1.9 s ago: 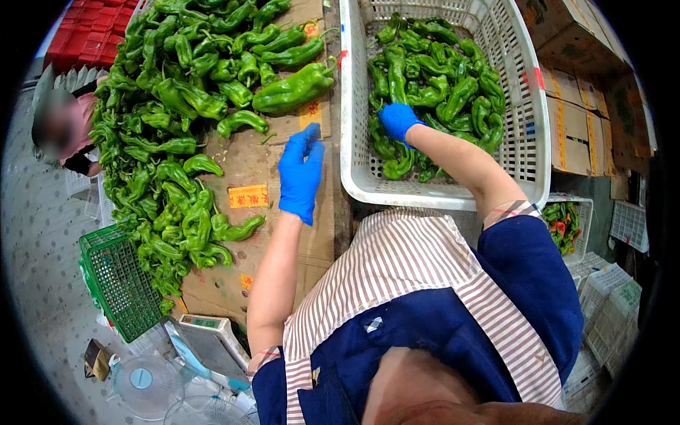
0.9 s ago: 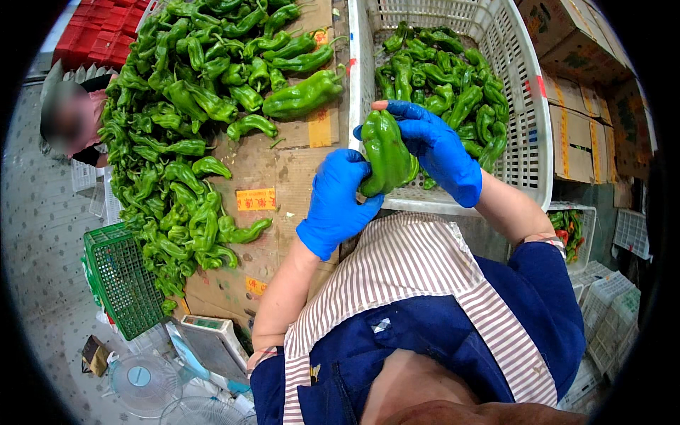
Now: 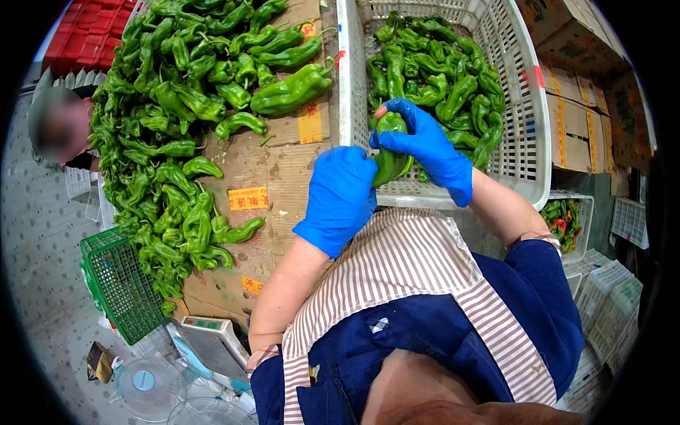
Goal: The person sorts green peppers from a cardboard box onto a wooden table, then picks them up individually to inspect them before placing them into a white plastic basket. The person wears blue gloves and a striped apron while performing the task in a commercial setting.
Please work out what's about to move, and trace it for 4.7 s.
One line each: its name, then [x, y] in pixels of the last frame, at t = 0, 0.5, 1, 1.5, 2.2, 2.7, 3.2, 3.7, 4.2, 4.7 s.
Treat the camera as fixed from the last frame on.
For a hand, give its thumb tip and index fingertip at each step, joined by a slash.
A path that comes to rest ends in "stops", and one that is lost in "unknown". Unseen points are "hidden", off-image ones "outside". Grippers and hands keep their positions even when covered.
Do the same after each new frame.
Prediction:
stout green pepper: [391, 149] [414, 151] [587, 208] hidden hidden hidden hidden hidden hidden hidden
large green pepper: [291, 89] [291, 89] [298, 87] [438, 164] stops
bunch of slender green peppers: [288, 48] [288, 48] [288, 48] [293, 43] [260, 45] [397, 153] stops
long green pepper: [394, 70] [394, 70] [394, 70] [394, 70] [394, 70] [394, 70] [390, 55] [376, 59] [384, 66] [376, 94]
small green pepper: hidden hidden hidden hidden [260, 68] [260, 68] [260, 68] [260, 68] [260, 68] [280, 71]
left hand: [367, 185]/[371, 166] [379, 181]/[385, 148] [296, 105]/[284, 74] [307, 57]/[296, 24] [227, 43]/[245, 21] [327, 94]/[309, 72] [322, 107]/[313, 89] [323, 105]/[313, 88] [282, 72]/[242, 64] [279, 91]/[256, 74]
right hand: [380, 132]/[377, 117] [424, 112]/[407, 103] [605, 181]/[613, 184] [540, 133]/[547, 124] [534, 128]/[538, 124] [451, 67]/[452, 56] [378, 73]/[400, 63] [386, 54]/[379, 58] [413, 72]/[425, 54] [355, 154]/[351, 135]

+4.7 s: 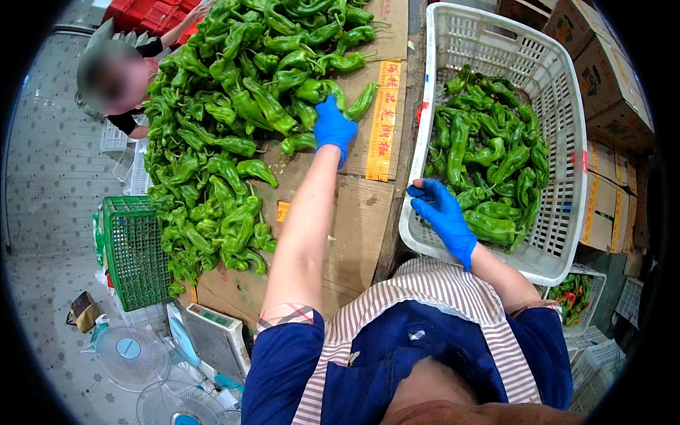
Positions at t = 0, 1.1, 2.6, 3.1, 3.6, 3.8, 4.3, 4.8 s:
small green pepper: [361, 102] [405, 141] hidden hidden hidden hidden hidden hidden
curled green pepper: [322, 91] [476, 144] hidden hidden hidden hidden hidden hidden
bunch of short green peppers: hidden [326, 109] [310, 119] [432, 111] [502, 176] stops
long thick green pepper: hidden hidden [253, 114] [253, 114] [253, 114] [239, 107] [258, 114] [203, 292]
smooth pointed green pepper: [270, 107] [270, 107] [270, 107] [270, 107] [270, 107] [270, 107] [274, 92] [287, 161]
left hand: [352, 120]/[333, 96] [412, 178]/[403, 153] [296, 134]/[311, 123] [380, 164]/[373, 132] [286, 101]/[239, 100] [277, 109]/[242, 104] [294, 104]/[257, 93] [250, 155]/[259, 123]
right hand: [416, 203]/[416, 184] [489, 134]/[479, 126] [476, 164]/[466, 161] [439, 202]/[433, 195] [433, 209]/[434, 198] [435, 208]/[434, 198] [436, 204]/[436, 194] [406, 172]/[402, 157]

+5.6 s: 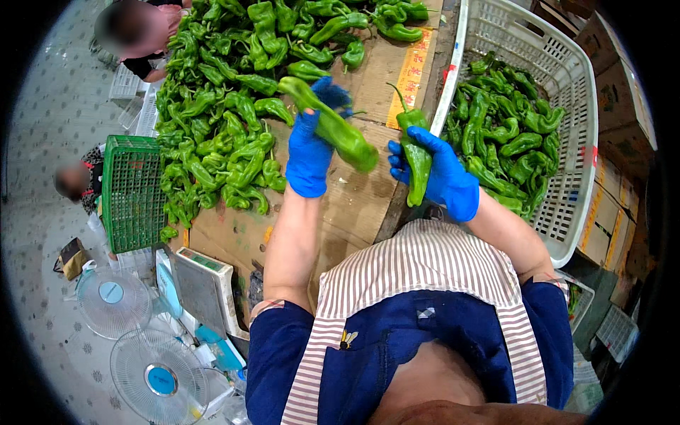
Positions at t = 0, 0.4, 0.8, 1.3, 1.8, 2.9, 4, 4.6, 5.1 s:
long thick green pepper: [331, 125] [354, 144] [298, 204] [291, 208] [323, 229] [357, 176] hidden hidden hidden
smooth pointed green pepper: [415, 154] [397, 143] [350, 168] [331, 186] [353, 200] [394, 150] hidden hidden hidden
small teal-handled knife: hidden [266, 278] [266, 278] [266, 263] [304, 180] [287, 187] [233, 208] [227, 205] [201, 208]
bunch of twisted green peppers: hidden hidden hidden [237, 199] [237, 199] [237, 199] [239, 189] [245, 187] [220, 180]
bunch of green peppers: hidden hidden hidden [244, 167] [244, 167] [244, 167] [229, 148] [223, 158] [242, 152]
left hand: [315, 111]/[326, 80] [370, 190]/[369, 152] [235, 283]/[231, 278] [271, 271]/[265, 271] [298, 190]/[300, 167] [288, 196]/[286, 194] [241, 204]/[244, 198] [237, 197]/[243, 188] [227, 195]/[226, 181]
right hand: [413, 128]/[394, 137] [406, 108]/[371, 113] [364, 120]/[327, 141] [342, 171]/[321, 164] [354, 182]/[335, 194] [398, 119]/[358, 135] [262, 170]/[240, 146] [231, 165]/[241, 156] [272, 179]/[248, 136]

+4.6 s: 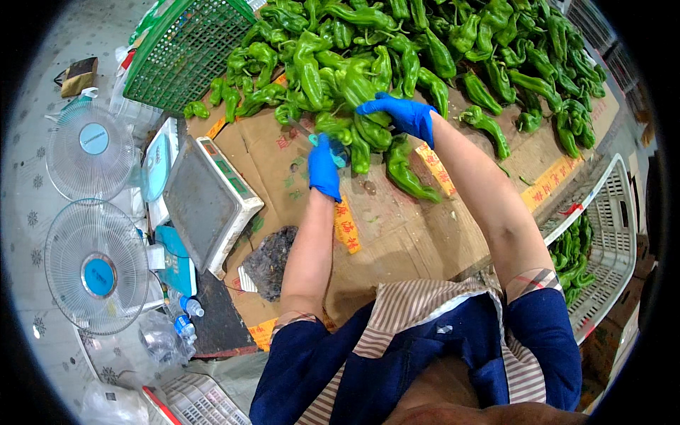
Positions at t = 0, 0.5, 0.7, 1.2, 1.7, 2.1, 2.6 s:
small teal-handled knife: [314, 139] [344, 150] [417, 157] [544, 245] [414, 141] [454, 149] [359, 89]
bunch of twisted green peppers: [348, 136] [388, 133] [458, 157] [594, 255] hidden hidden hidden
bunch of green peppers: [363, 93] [465, 145] [534, 176] [588, 269] hidden hidden hidden
curved green pepper: [406, 173] [406, 173] [406, 173] [406, 173] [429, 191] [525, 254] hidden
left hand: [323, 134]/[335, 131] [366, 149]/[374, 132] [435, 161]/[443, 145] [541, 246]/[550, 230] [424, 156]/[416, 152] [463, 160]/[465, 152] [366, 87]/[364, 91]
right hand: [362, 107]/[363, 101] [438, 183]/[440, 112] [510, 194]/[498, 147] [599, 280]/[596, 263] [569, 242]/[562, 226] [528, 236]/[511, 220] [509, 150]/[504, 128]

